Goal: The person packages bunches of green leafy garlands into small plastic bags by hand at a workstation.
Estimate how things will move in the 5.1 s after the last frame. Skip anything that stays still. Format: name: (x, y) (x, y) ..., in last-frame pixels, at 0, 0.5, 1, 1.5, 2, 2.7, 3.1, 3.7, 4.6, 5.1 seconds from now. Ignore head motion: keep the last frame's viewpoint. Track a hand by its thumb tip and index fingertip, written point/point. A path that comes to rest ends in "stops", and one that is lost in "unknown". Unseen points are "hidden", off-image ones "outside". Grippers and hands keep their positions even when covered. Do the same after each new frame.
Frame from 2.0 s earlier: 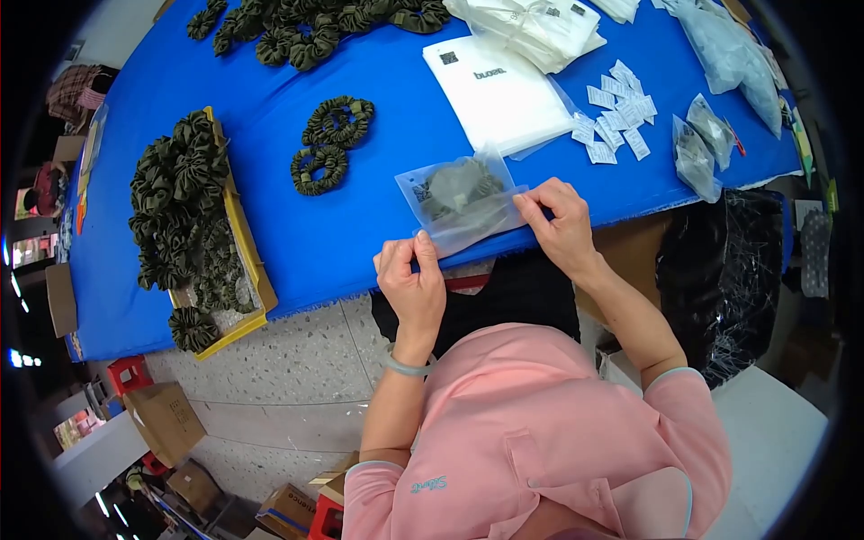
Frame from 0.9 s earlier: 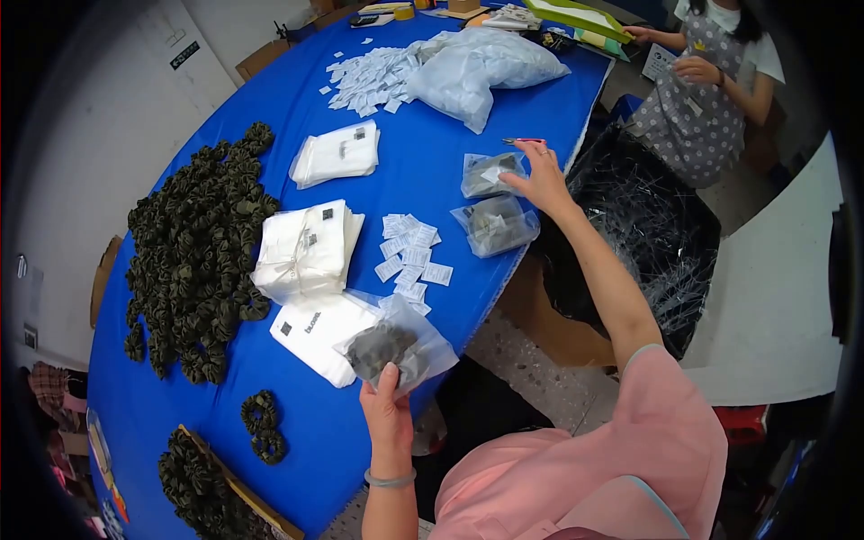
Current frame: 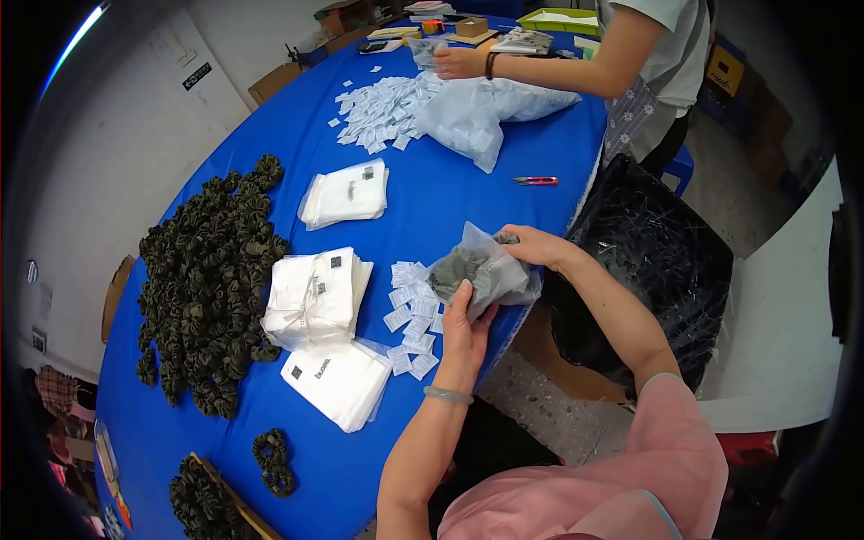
clear bag packed with green scrunchies: (474, 274) (458, 299) (442, 381) (441, 359) (408, 341) (492, 242) (481, 265) stops
clear bag packed with green scrunchies: (505, 243) (441, 254) (441, 254) (441, 254) (505, 186) (440, 217) stops
clear bag packed with green scrunchies: (524, 286) (507, 315) (435, 342) (421, 330) (445, 315) (525, 258) (517, 229) stops
thin green scrunchie: (278, 479) (278, 479) (278, 479) (278, 479) (278, 479) (278, 479) (278, 479) (277, 480) (338, 474) (338, 474)
left hand: (467, 284)/(471, 274) (452, 319)/(456, 301) (438, 408)/(428, 380) (449, 386)/(437, 363) (414, 373)/(403, 347) (489, 234)/(480, 230) (412, 390)/(404, 374) (281, 495)/(276, 496) outside (292, 530)/(280, 527)
right hand: (496, 253)/(494, 252) (472, 284)/(464, 276) (446, 361)/(434, 344) (445, 339)/(433, 315) (518, 229)/(520, 197) (485, 310)/(482, 305) (443, 330)/(439, 321) (375, 376)/(373, 372) (389, 394)/(383, 387) (381, 391)/(369, 386)

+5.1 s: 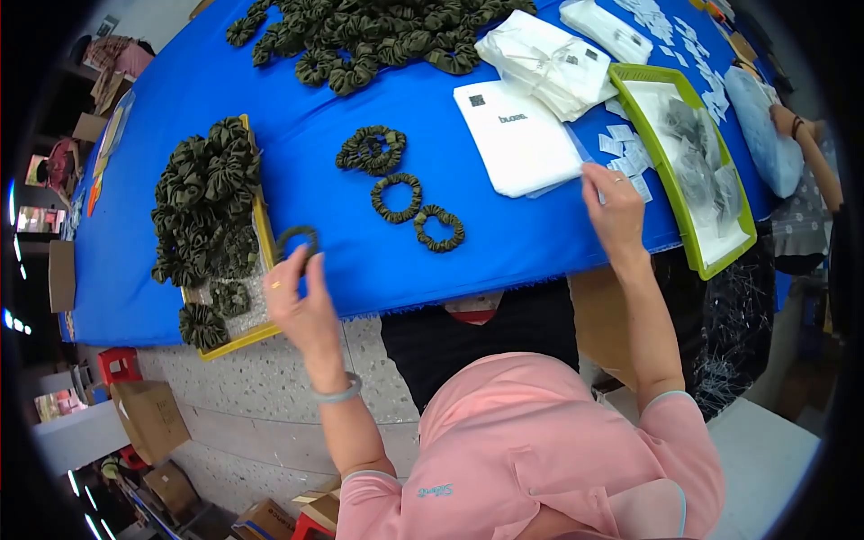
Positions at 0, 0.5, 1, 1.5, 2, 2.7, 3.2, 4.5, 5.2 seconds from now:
thin green scrunchie: (439, 228) (431, 228) (442, 209) (492, 196) hidden hidden hidden hidden hidden
thin green scrunchie: (297, 248) (375, 242) stops
large green scrunchie: hidden hidden hidden (489, 234) (493, 230) (567, 188) (506, 263) (427, 223) hidden
small white sachet: hidden (431, 222) (445, 209) (508, 206) (496, 230) (507, 253) (515, 270) (437, 220) hidden
frosted plastic bag: hidden hidden hidden hidden hidden (512, 134) (473, 189) (409, 207) (459, 215)
left hand: (320, 263)/(310, 250) (349, 250)/(338, 239) (237, 181)/(228, 187) (480, 258)/(482, 257) (497, 166)/(497, 160) (504, 153)/(502, 154) (475, 232)/(476, 226) (419, 268)/(402, 253) (453, 269)/(442, 271)
right hand: (579, 184)/(577, 169) (441, 242)/(432, 229) (463, 225)/(451, 205) (525, 224)/(518, 205) (509, 252)/(499, 234) (584, 216)/(583, 186) (531, 278)/(517, 268) (467, 247)/(457, 222) (501, 220)/(507, 215)

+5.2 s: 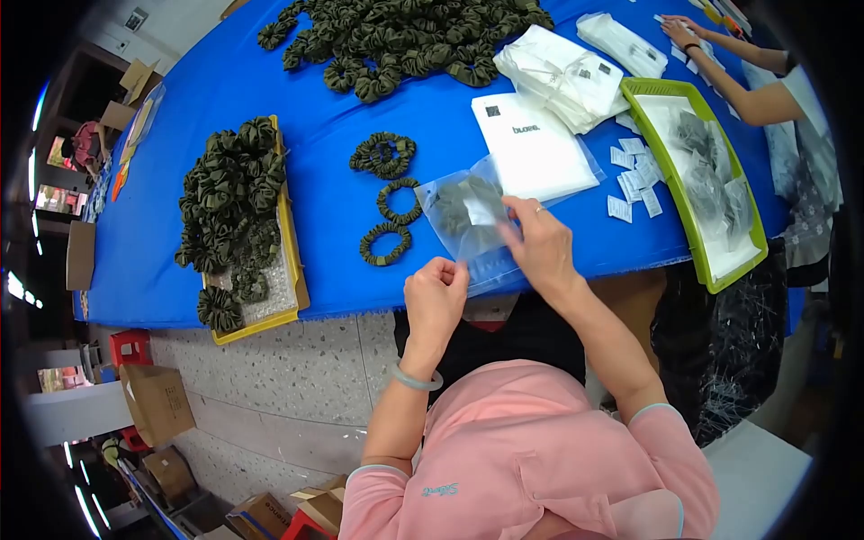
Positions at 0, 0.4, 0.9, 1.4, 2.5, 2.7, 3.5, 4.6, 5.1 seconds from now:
small white sachet: (620, 208) (620, 208) (620, 208) (620, 208) (620, 208) (620, 208) (620, 208) (618, 208) (380, 238)
frosted plastic bag: (471, 220) (467, 241) (469, 242) (470, 251) (485, 263) (485, 263) (483, 255) (726, 214) (726, 214)
left hand: (462, 271)/(452, 272) (465, 293)/(473, 310) (459, 293)/(470, 307) (443, 303)/(455, 310) (438, 308)/(445, 308) (419, 303)/(420, 291) (453, 285)/(446, 283) (387, 280)/(374, 265) (353, 279)/(332, 263)
right hand: (509, 225)/(515, 220) (492, 295)/(490, 292) (512, 306)/(515, 307) (657, 312)/(657, 305) (741, 334)/(742, 324) (659, 296)/(658, 284) (528, 263)/(533, 258) (618, 208)/(618, 196) (387, 239)/(389, 229)

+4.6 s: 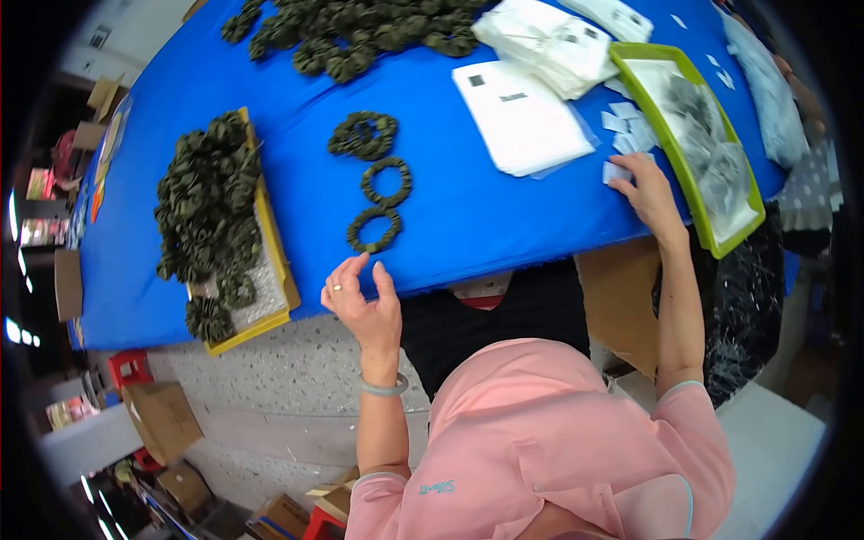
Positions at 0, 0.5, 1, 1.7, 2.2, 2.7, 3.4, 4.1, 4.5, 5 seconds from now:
thin green scrunchie: (374, 229) (370, 233) (370, 233) (490, 154) hidden hidden hidden hidden hidden hidden
large green scrunchie: (209, 319) (209, 319) (200, 314) (421, 223) (466, 210) (549, 210) (591, 166) (522, 213) (482, 202) (436, 207)
small white sachet: (616, 174) (368, 224) (412, 197) (488, 157) hidden hidden (602, 161) hidden hidden hidden
frosted plastic bag: hidden hidden hidden hidden hidden (520, 119) (511, 169) (495, 154) (455, 150) (427, 201)
left hand: (379, 268)/(364, 254) (343, 272)/(319, 256) (217, 315)/(212, 306) (381, 236)/(374, 242) (427, 204)/(426, 211) (509, 140)/(510, 138) (511, 185)/(510, 186) (512, 208)/(512, 205) (462, 228)/(459, 232) (436, 254)/(420, 239)
right hand: (616, 174)/(615, 162) (376, 224)/(377, 214) (377, 249)/(356, 232) (491, 193)/(483, 160) (483, 237)/(471, 210) (567, 234)/(560, 210) (598, 202)/(604, 167) (531, 233)/(522, 212) (500, 217)/(489, 192) (488, 233)/(486, 199)

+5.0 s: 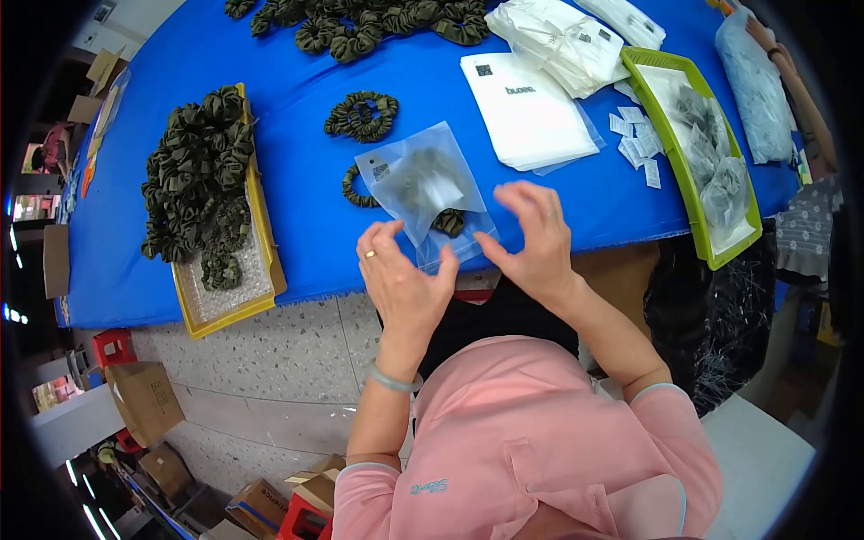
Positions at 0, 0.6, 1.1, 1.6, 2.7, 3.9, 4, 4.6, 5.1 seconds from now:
frosted plastic bag: (425, 189) (480, 189) (471, 192) (493, 212) (490, 198) (481, 209) (498, 201) (721, 173) (721, 173)
left hand: (431, 245)/(416, 228) (473, 242)/(469, 261) (465, 249)/(470, 273) (450, 260)/(451, 262) (456, 234)/(457, 245) (475, 259)/(461, 220) (474, 262)/(458, 221) (441, 260)/(437, 231) (350, 190)/(329, 171)
right hand: (487, 227)/(489, 192) (521, 233)/(524, 232) (488, 268)/(488, 269) (741, 304)/(743, 301) (542, 212)/(544, 223) (477, 233)/(501, 176) (507, 219)/(528, 162) (487, 152)/(480, 142) (636, 150)/(644, 137)

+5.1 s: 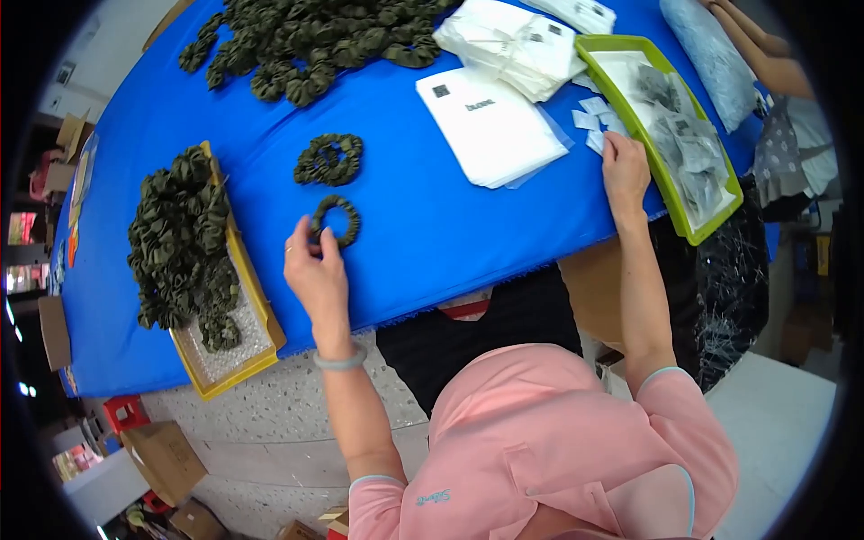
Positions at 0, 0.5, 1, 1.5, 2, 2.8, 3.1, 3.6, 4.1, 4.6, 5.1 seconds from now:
thin green scrunchie: (335, 221) (421, 227) (408, 230) (432, 207) hidden hidden hidden hidden hidden hidden hidden
large green scrunchie: hidden hidden hidden (200, 218) (452, 227) (507, 216) (542, 211) (493, 234) (450, 221) (393, 199) (370, 202)
frosted plastic bag: hidden hidden hidden hidden hidden (492, 123) (466, 197) (436, 207) (438, 191) (379, 199) (382, 215)
left hand: (329, 237)/(305, 221) (409, 240)/(395, 225) (254, 295)/(244, 284) (219, 236)/(213, 229) (431, 262)/(430, 251) (468, 141)/(467, 146) (464, 230)/(467, 233) (447, 246)/(446, 241) (429, 240)/(424, 232) (430, 273)/(421, 264) (379, 237)/(355, 222)
right hand: (604, 142)/(609, 128) (615, 141)/(618, 132) (416, 247)/(401, 227) (443, 234)/(430, 208) (463, 257)/(450, 232) (527, 241)/(517, 226) (559, 245)/(559, 220) (509, 265)/(496, 252) (472, 236)/(457, 218) (411, 224)/(393, 204) (453, 249)/(445, 223)

